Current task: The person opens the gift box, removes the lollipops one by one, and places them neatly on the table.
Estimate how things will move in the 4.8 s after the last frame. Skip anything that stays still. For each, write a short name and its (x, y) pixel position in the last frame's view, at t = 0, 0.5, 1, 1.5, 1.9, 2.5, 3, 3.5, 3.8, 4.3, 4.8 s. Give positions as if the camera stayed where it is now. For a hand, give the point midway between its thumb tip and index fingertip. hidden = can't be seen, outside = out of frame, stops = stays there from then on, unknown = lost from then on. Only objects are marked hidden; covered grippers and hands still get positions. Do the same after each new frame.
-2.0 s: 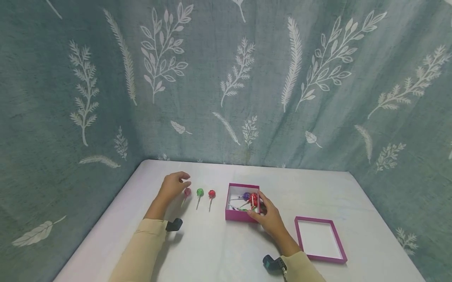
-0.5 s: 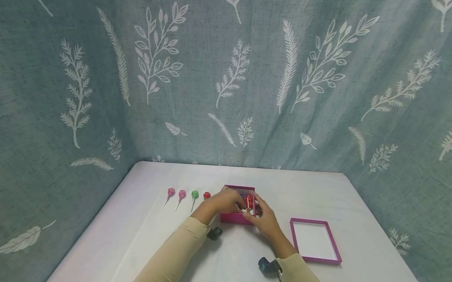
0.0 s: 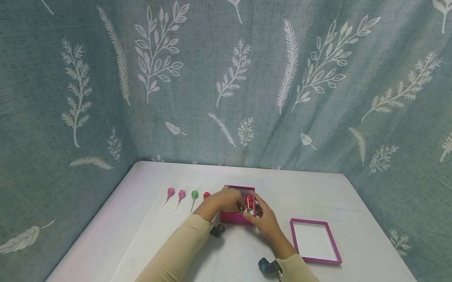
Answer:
green lollipop: (242, 208) (240, 197) (227, 192) (200, 188) (179, 184) (162, 183) (157, 187) stops
left hand: (237, 211) (240, 199) (227, 194) (200, 189) (180, 184) (163, 183) (158, 187) (157, 187) (156, 186) (163, 177) (203, 183)

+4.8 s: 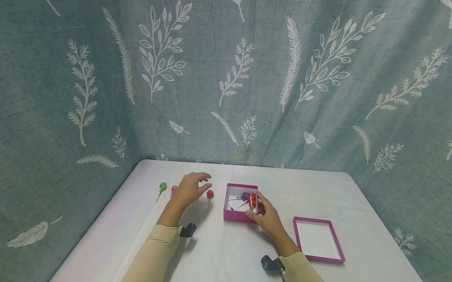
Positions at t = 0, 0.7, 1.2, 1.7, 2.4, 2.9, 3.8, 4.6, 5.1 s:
green lollipop: (252, 208) hidden hidden hidden (252, 202) (245, 191) (193, 179) (164, 177) (159, 180)
left hand: (206, 181) (242, 205) (247, 211) (246, 211) (247, 204) (241, 192) (192, 178) (162, 177) (157, 180)

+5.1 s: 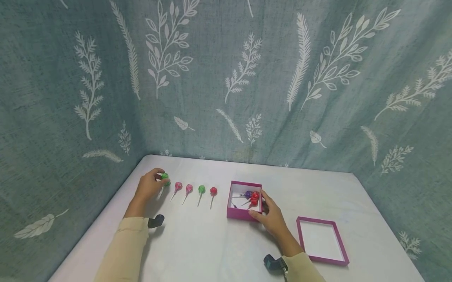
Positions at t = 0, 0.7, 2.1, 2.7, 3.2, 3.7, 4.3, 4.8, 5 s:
green lollipop: (164, 176) (161, 189) (155, 201) (159, 203) stops
left hand: (161, 176) (159, 189) (153, 201) (176, 181) (218, 183) (241, 190) (251, 202) (251, 200) (252, 196)

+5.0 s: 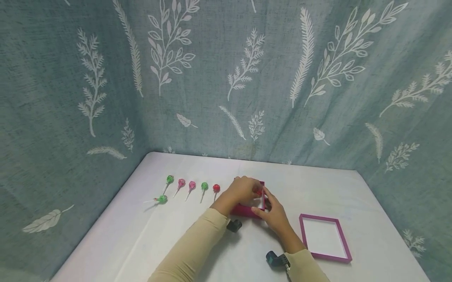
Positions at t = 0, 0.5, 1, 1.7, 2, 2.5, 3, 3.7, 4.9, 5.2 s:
red lollipop: (257, 193) (257, 181) (240, 175) (212, 184) (192, 189) (178, 200) (173, 204) hidden (173, 207) (173, 207)
left hand: (254, 193) (251, 182) (236, 176) (208, 184) (188, 190) (174, 200) (169, 203) (212, 187) (239, 204) (239, 205)

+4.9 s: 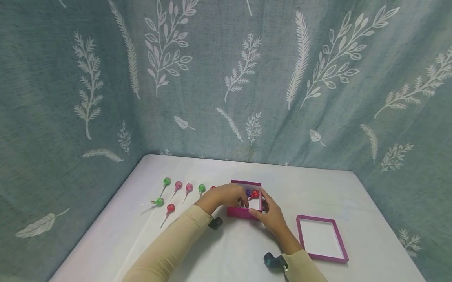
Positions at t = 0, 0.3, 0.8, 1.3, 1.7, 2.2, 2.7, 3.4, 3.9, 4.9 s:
purple lollipop: (241, 204) (241, 204) (244, 194) (231, 188) (208, 190) (194, 201) (184, 208) (183, 211) stops
left hand: (236, 206) (236, 207) (245, 196) (229, 190) (206, 192) (192, 202) (183, 209) (182, 208) (208, 192) (242, 192)

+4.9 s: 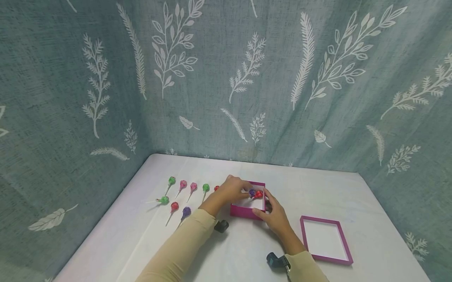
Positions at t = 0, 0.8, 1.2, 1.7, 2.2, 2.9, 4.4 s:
purple lollipop: (252, 193) (252, 197) (252, 197) (251, 190) (239, 188) (209, 196) (196, 211)
left hand: (246, 192) (248, 195) (250, 195) (247, 192) (236, 190) (207, 197) (194, 210)

